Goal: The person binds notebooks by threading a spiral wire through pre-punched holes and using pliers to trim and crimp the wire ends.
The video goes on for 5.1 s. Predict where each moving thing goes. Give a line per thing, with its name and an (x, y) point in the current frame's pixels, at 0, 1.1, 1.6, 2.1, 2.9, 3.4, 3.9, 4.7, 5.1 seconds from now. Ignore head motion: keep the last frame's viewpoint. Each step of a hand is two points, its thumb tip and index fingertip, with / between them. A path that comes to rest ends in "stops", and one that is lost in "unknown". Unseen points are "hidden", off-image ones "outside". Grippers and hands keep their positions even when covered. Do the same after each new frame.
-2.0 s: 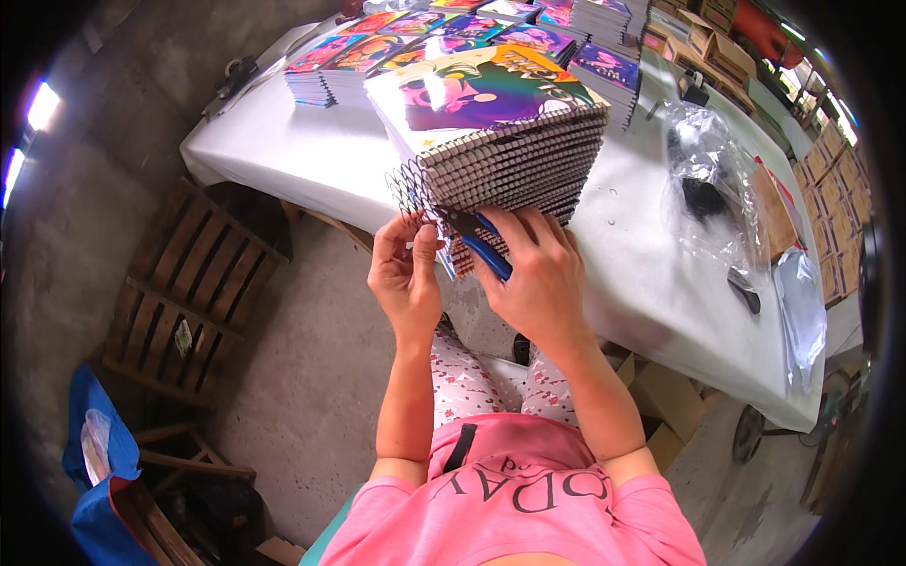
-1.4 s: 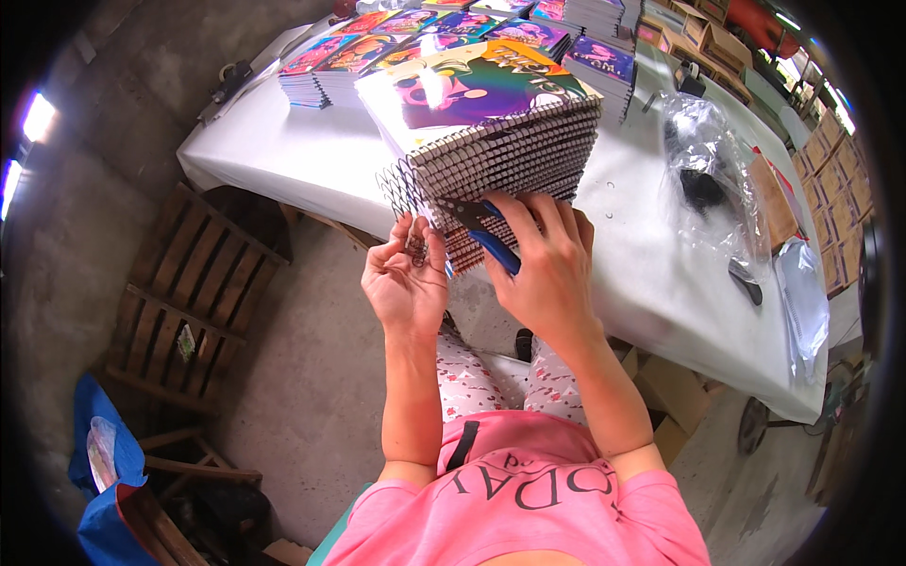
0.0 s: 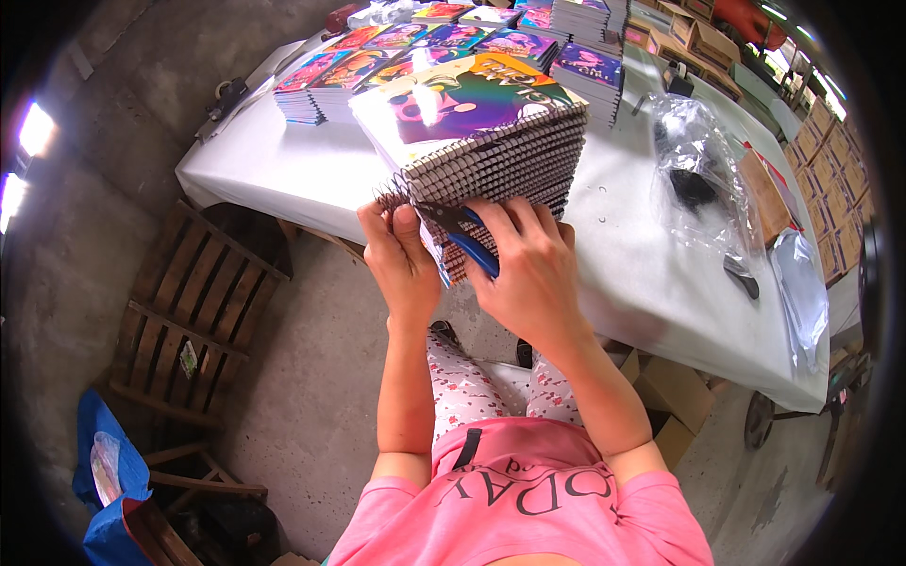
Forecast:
blue-handled cutting pliers: (464, 233) (460, 221) (478, 223) (457, 221) (452, 203) (455, 207) (552, 237) (651, 371) (490, 315)
left hand: (403, 204)/(396, 209) (368, 197)/(391, 196) (388, 189)/(390, 191) (397, 201)/(387, 202) (384, 175)/(391, 169) (384, 177)/(393, 174) (338, 227)/(383, 204) (630, 315)/(643, 322) (426, 280)/(447, 280)
right hand: (475, 257)/(478, 211) (474, 242)/(476, 191) (490, 242)/(488, 192) (475, 242)/(470, 196) (468, 226)/(473, 174) (471, 229)/(473, 178) (540, 256)/(552, 206) (641, 391)/(657, 350) (492, 337)/(489, 302)

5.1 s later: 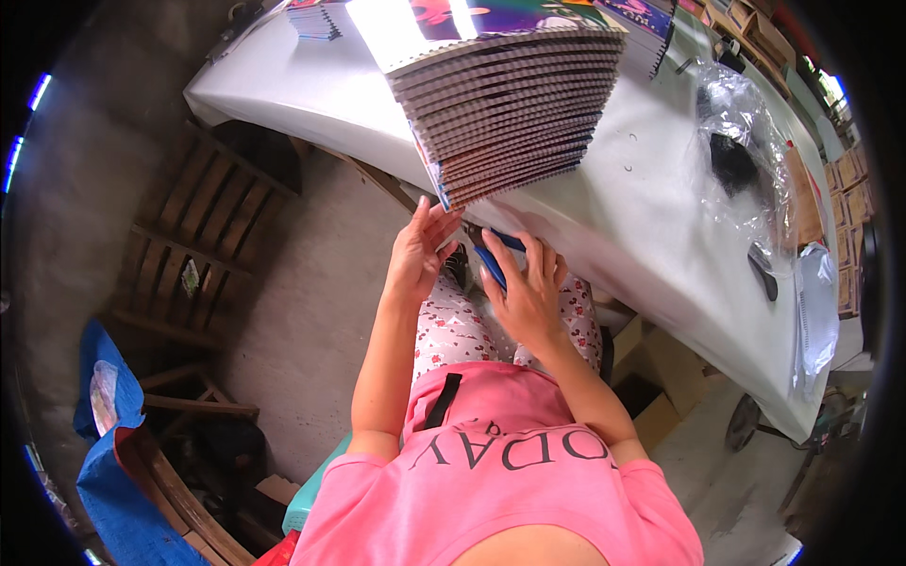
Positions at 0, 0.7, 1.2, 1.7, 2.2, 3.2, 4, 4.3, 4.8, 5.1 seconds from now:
blue-handled cutting pliers: (490, 250) (475, 245) (484, 243) (469, 253) (474, 234) (466, 231) (471, 234) (472, 223) (472, 230) (465, 223)
left hand: (426, 204)/(450, 206) (439, 205)/(445, 213) (438, 205)/(448, 211) (437, 203)/(446, 209) (435, 198)/(442, 208) (417, 188)/(434, 208) (423, 185)/(437, 210) stops
right hand: (490, 274)/(491, 236) (471, 265)/(473, 229) (479, 263)/(488, 225) (472, 255)/(471, 232) (474, 254)/(478, 218) (460, 249)/(465, 218) (470, 238)/(463, 219) (469, 244)/(478, 203) (464, 245)/(475, 205) (461, 241)/(470, 204)

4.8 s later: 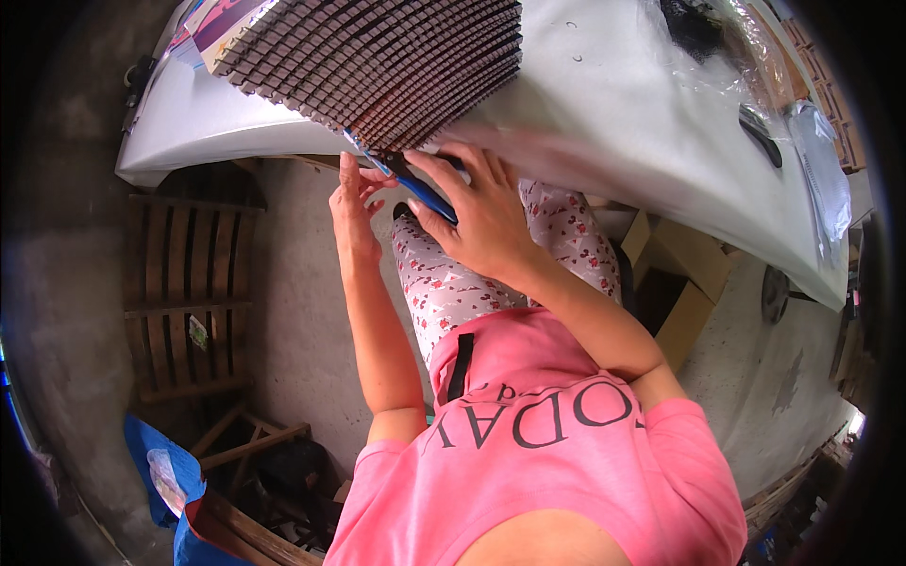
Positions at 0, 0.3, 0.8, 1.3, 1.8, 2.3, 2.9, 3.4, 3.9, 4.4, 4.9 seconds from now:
blue-handled cutting pliers: (420, 183) (411, 179) (409, 173) (410, 177) (413, 166) (421, 169) (406, 170) (394, 160) (390, 150) (394, 149) (393, 160)
left hand: (344, 153)/(380, 174) (346, 153)/(381, 174) (346, 152)/(382, 176) (348, 154)/(383, 176) (346, 153)/(384, 176) (338, 152)/(365, 177) (321, 136)/(342, 146) (320, 128)/(338, 137) (311, 124)/(329, 133) (301, 122)/(322, 131) (293, 121)/(320, 134)
right hand: (418, 202)/(412, 155) (414, 199)/(407, 155) (415, 194)/(407, 147) (407, 197)/(407, 149) (417, 186)/(409, 136) (422, 191)/(416, 141) (402, 191)/(397, 143) (397, 195)/(387, 147) (401, 174)/(387, 125) (400, 173)/(395, 116) (390, 182)/(389, 125)

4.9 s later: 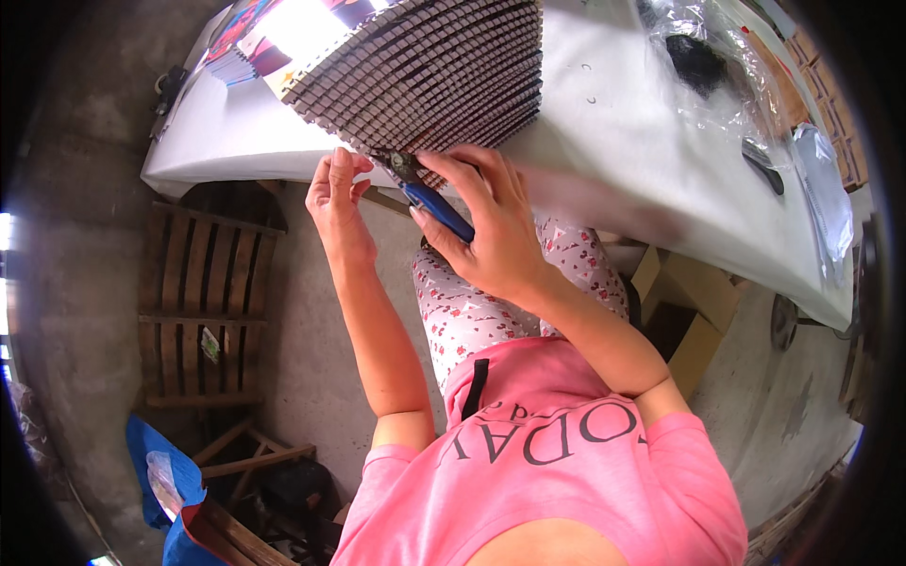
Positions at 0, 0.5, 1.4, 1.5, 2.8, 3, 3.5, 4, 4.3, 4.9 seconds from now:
blue-handled cutting pliers: (428, 192) (422, 187) (392, 171) (397, 178) (380, 164) (383, 166) (383, 167) (373, 154) (378, 180) (672, 133)
left hand: (336, 150)/(358, 163) (330, 147)/(359, 161) (321, 128)/(351, 148) (322, 129)/(352, 147) (305, 119)/(340, 134) (292, 119)/(329, 132) (302, 112)/(327, 128) (288, 83)/(308, 106) (291, 91)/(310, 109) (276, 107)/(321, 88)
right hand: (424, 212)/(426, 161) (422, 214)/(417, 157) (405, 198)/(392, 142) (399, 201)/(389, 152) (389, 197)/(386, 151) (391, 190)/(385, 119) (389, 193)/(382, 146) (383, 178)/(376, 109) (385, 190)/(382, 134) (611, 137)/(631, 108)

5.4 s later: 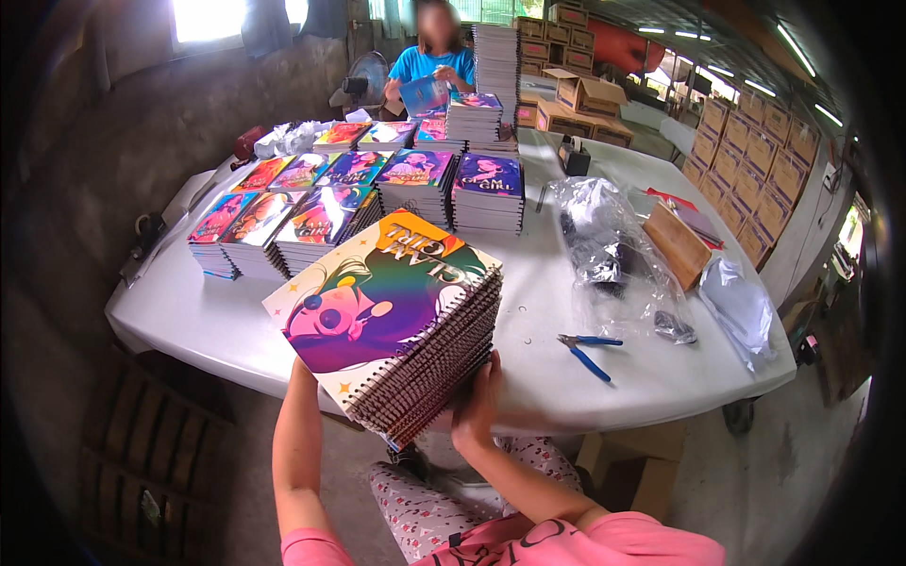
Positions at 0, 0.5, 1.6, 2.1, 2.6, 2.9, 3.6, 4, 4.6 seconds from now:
stack of colorful spiral notebooks: (392, 325) (411, 333) (447, 347) (436, 346) (444, 342) (433, 326) (436, 320) (436, 324) (432, 327)
left hand: (321, 299)/(350, 298) (322, 386)/(359, 367) (449, 449)/(399, 436) (354, 485)/(320, 464) (309, 363)/(346, 345) (312, 367)/(342, 335) (308, 327)/(357, 311) (289, 349)/(301, 267) (279, 424)/(265, 333)
right hand: (488, 367)/(492, 351) (465, 329)/(459, 309) (525, 349)/(512, 337) (526, 338)/(512, 326) (524, 357)/(499, 354) (504, 326)/(482, 322) (513, 313)/(484, 306) (501, 322)/(517, 260) (526, 339)/(540, 283)

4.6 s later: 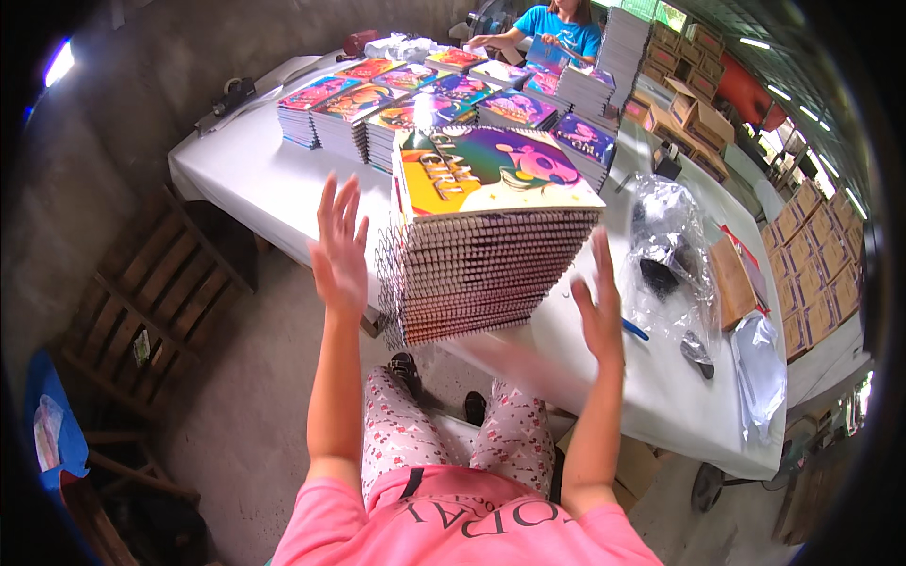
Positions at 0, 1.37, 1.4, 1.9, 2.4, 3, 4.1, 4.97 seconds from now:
blue-handled cutting pliers: (633, 328) (596, 338) (581, 343) (454, 381) (446, 376) (450, 374) (440, 364) (442, 360)
left hand: (315, 255)/(334, 182) (432, 337)/(421, 317) (434, 338)/(423, 318) (415, 346)/(411, 338) (411, 341)/(410, 340) (408, 344)/(408, 340) (398, 325)/(404, 335) (398, 331)/(404, 335)
right hand: (570, 284)/(601, 241) (590, 353)/(610, 328) (569, 360)/(589, 333) (455, 397)/(464, 358) (447, 391)/(455, 355) (450, 387)/(461, 355) (443, 379)/(451, 348) (444, 375)/(456, 344)

